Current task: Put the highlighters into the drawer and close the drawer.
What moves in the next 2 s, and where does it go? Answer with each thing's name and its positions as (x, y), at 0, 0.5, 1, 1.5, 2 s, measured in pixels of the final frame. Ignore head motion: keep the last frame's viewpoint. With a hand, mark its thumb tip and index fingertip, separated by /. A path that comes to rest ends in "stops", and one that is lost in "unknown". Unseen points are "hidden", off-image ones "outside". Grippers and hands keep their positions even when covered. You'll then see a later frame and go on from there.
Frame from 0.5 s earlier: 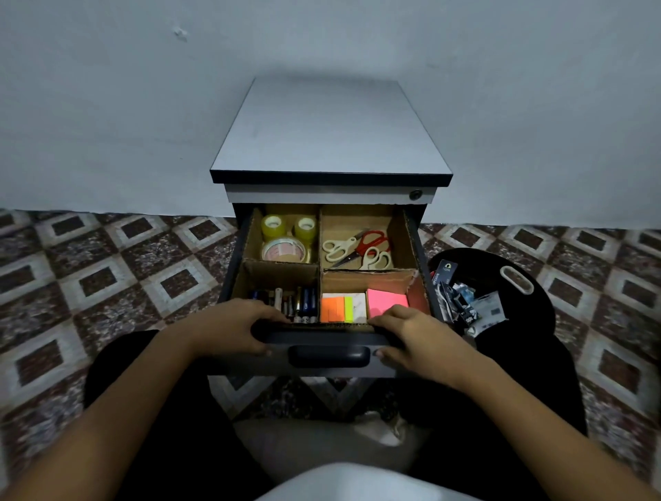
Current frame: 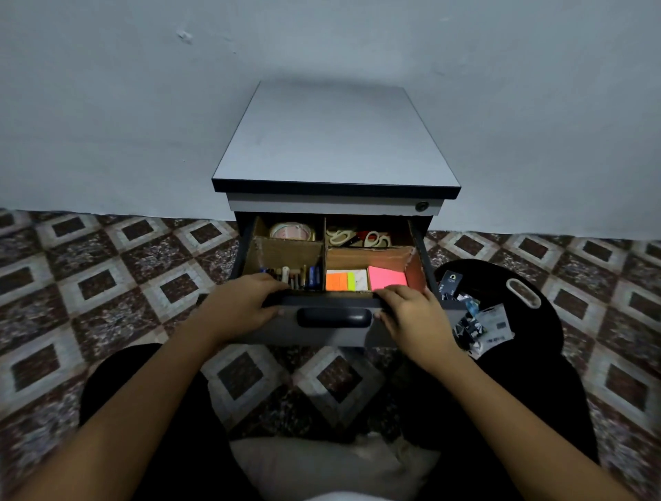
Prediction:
grey drawer with stationery in cardboard dividers: (334, 316) (334, 258) (333, 237) stops
left hand: (287, 303)/(293, 275) (292, 246)/(219, 242) (296, 222)/(236, 225) (306, 255)/(260, 254) (317, 268)/(292, 264)
right hand: (378, 308)/(374, 282) (371, 250)/(437, 245) (369, 224)/(422, 222) (365, 264)/(397, 258) (349, 281)/(380, 270)

